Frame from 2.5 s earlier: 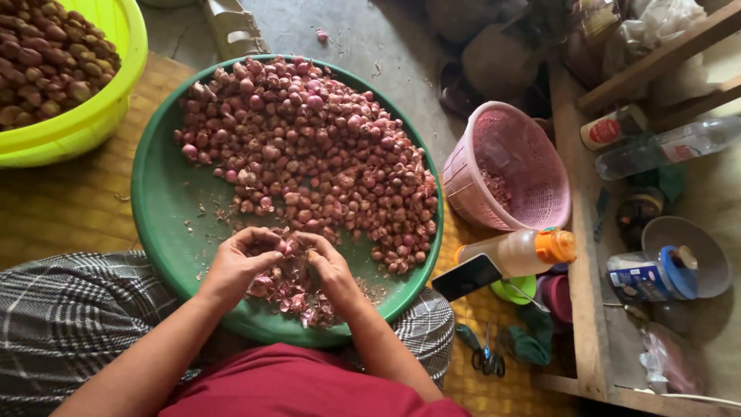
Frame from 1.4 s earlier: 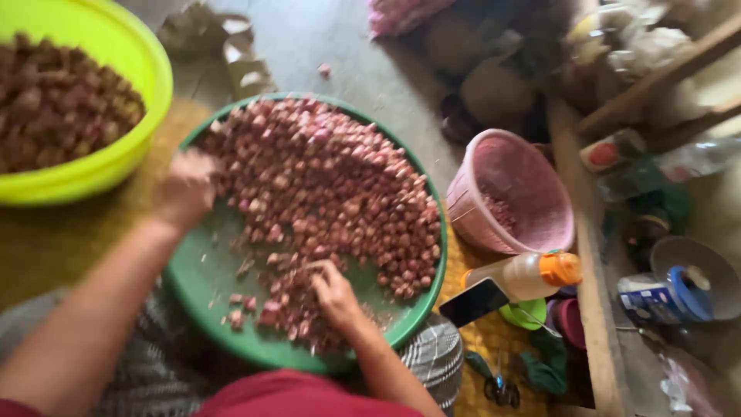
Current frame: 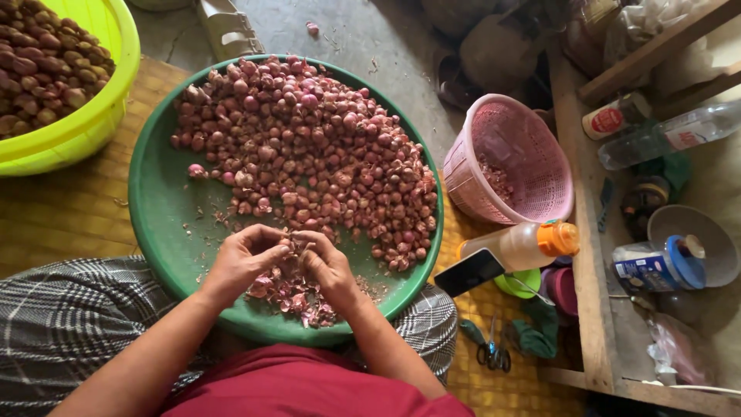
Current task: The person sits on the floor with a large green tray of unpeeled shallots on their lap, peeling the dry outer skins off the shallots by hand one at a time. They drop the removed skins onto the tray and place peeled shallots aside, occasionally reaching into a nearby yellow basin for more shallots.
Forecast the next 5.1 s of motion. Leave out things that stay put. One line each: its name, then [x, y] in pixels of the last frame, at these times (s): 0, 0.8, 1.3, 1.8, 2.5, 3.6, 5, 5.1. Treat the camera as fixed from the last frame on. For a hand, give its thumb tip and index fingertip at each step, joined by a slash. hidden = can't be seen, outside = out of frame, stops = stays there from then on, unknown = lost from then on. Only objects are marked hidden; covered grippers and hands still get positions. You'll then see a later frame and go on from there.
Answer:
small teal-handled knife: hidden hidden hidden [319, 247] [300, 250] hidden hidden hidden
small red shallot: [287, 243] [274, 232] hidden hidden hidden hidden hidden hidden
small pink shallot: hidden hidden hidden [291, 241] [281, 259] [286, 250] hidden hidden
left hand: [283, 248]/[285, 240] [277, 228]/[278, 222] [239, 189]/[228, 178] [287, 244]/[287, 236] [299, 259]/[294, 255] [287, 260]/[282, 245] [229, 180]/[221, 168] [221, 174]/[217, 171]

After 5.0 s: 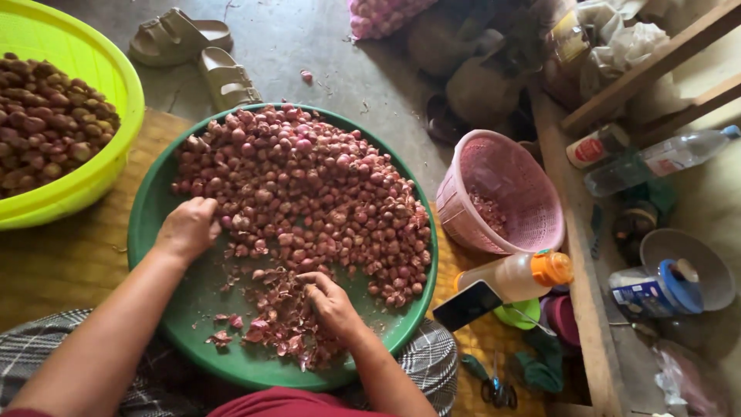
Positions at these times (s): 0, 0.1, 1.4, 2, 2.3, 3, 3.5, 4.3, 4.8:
small teal-handled knife: hidden hidden hidden hidden [307, 283] [297, 288] [320, 295] [335, 278] [316, 284]
small red shallot: hidden hidden hidden [258, 244] [287, 285] [288, 284] hidden hidden hidden
left hand: [227, 219]/[219, 208] [220, 214]/[215, 211] [265, 261]/[265, 260] [260, 259]/[270, 239] [292, 289]/[290, 281] [287, 286]/[285, 282] [171, 174]/[140, 146] [290, 283]/[298, 275] [307, 277]/[303, 274]
right hand: [309, 288]/[299, 280] [309, 288]/[299, 282] [299, 293]/[290, 273] [308, 277]/[299, 264] [293, 286]/[291, 282] [299, 294]/[295, 283] [317, 281]/[307, 272] [322, 279]/[326, 264] [301, 288]/[301, 275]

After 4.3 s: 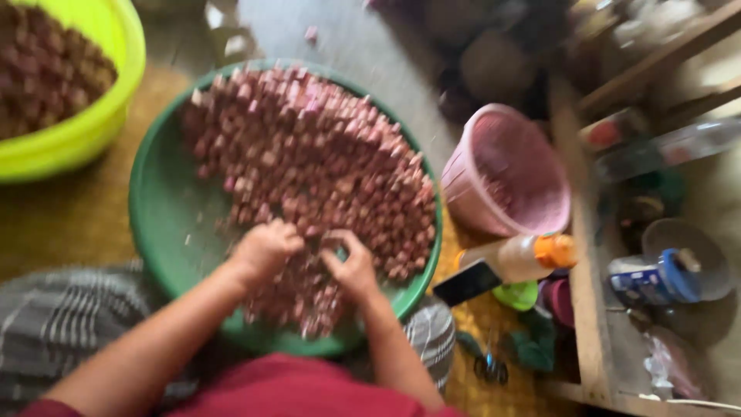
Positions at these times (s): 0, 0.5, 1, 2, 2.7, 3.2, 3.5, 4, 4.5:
small teal-handled knife: [336, 250] [317, 255] [310, 258] [301, 253] [314, 266] [320, 262] [358, 243] [326, 257] [337, 251]
left hand: [290, 252]/[299, 245] [308, 248]/[304, 244] [305, 242]/[303, 241] [294, 249]/[293, 248] [294, 254]/[298, 260] [299, 258]/[301, 258] [278, 245]/[280, 238] [320, 252]/[314, 246] [304, 250]/[309, 252]
right hand: [323, 251]/[328, 236] [302, 258]/[302, 245] [296, 258]/[300, 248] [303, 260]/[300, 246] [294, 267]/[300, 261] [301, 259]/[302, 257] [341, 239]/[345, 230] [314, 270]/[316, 245] [322, 247]/[322, 245]

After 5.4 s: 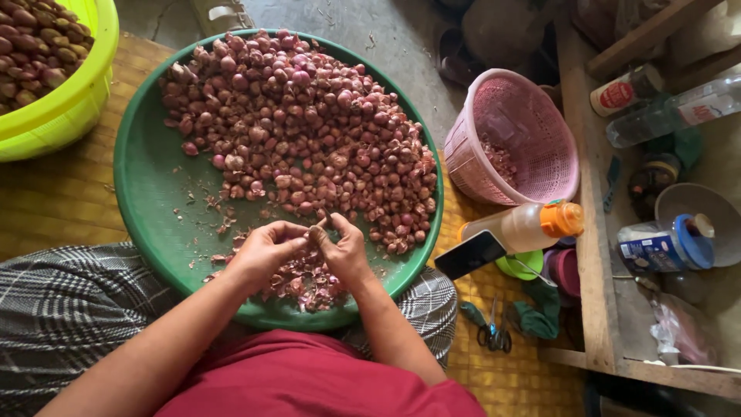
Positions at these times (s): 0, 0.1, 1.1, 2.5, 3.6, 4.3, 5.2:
small teal-handled knife: [329, 231] [329, 231] [322, 226] [328, 229] [307, 241] hidden hidden
left hand: [304, 235]/[309, 230] [306, 238]/[310, 231] [301, 231]/[304, 228] [157, 114]/[132, 90] [287, 223]/[288, 227] [287, 223]/[287, 222] [289, 233]/[287, 222]
right hand: [312, 228]/[315, 234] [310, 228]/[313, 233] [305, 228]/[305, 231] [328, 218]/[320, 216] [289, 243]/[293, 233] [311, 224]/[299, 209] [311, 233]/[301, 215]

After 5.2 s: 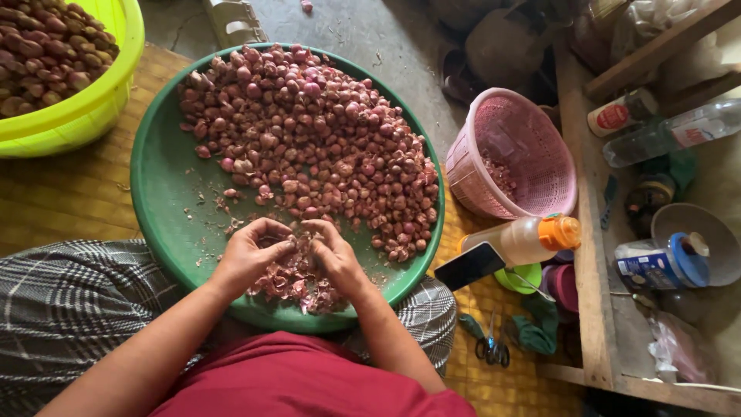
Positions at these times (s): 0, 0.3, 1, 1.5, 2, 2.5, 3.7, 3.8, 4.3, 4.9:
small teal-handled knife: hidden hidden hidden hidden [335, 232] [336, 236] [318, 248] [319, 248] hidden hidden
left hand: [292, 242]/[291, 232] [290, 245]/[286, 235] [253, 190]/[256, 185] [290, 222]/[286, 215] [180, 129]/[173, 121] [239, 189]/[237, 193] [294, 229]/[295, 226] [296, 241]/[298, 236] [291, 242]/[291, 236] [257, 207]/[259, 202]
right hand: [314, 242]/[305, 225] [310, 240]/[300, 231] [311, 241]/[300, 231] [306, 241]/[300, 230] [322, 231]/[321, 232] [323, 235]/[321, 234] [300, 253]/[304, 239] [301, 247]/[302, 245] [303, 252]/[297, 235] [318, 243]/[310, 226]

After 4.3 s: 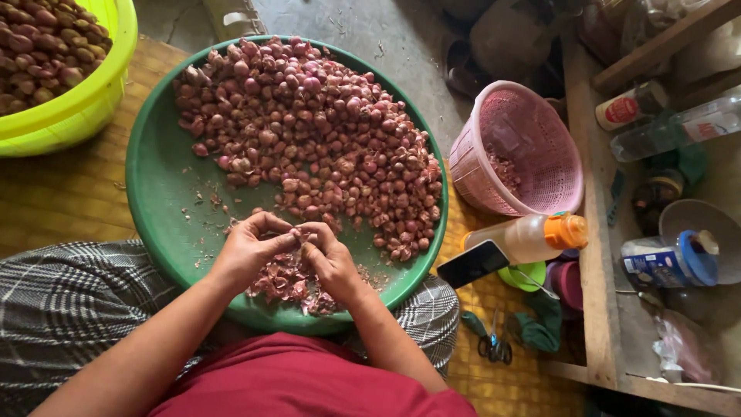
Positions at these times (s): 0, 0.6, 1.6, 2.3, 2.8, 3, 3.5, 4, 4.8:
small teal-handled knife: hidden hidden hidden hidden [330, 242] [340, 238] [339, 242] [374, 247] hidden
pile of shallot skins: [292, 280] [292, 280] [292, 280] [292, 280] [292, 280] [292, 280] [292, 280] [292, 280] [313, 275]
left hand: [292, 235]/[292, 230] [257, 201]/[259, 195] [294, 228]/[295, 226] [284, 225]/[285, 225] [173, 104]/[140, 65] [272, 182]/[274, 179] [264, 201]/[261, 191] [266, 218]/[279, 203] [291, 261]/[292, 249]
right hand: [305, 246]/[298, 229] [320, 236]/[311, 219] [314, 239]/[313, 219] [312, 234]/[299, 223] [334, 225]/[320, 216] [343, 222]/[333, 212] [341, 222]/[331, 214] [365, 250]/[364, 232] [343, 255]/[334, 230]

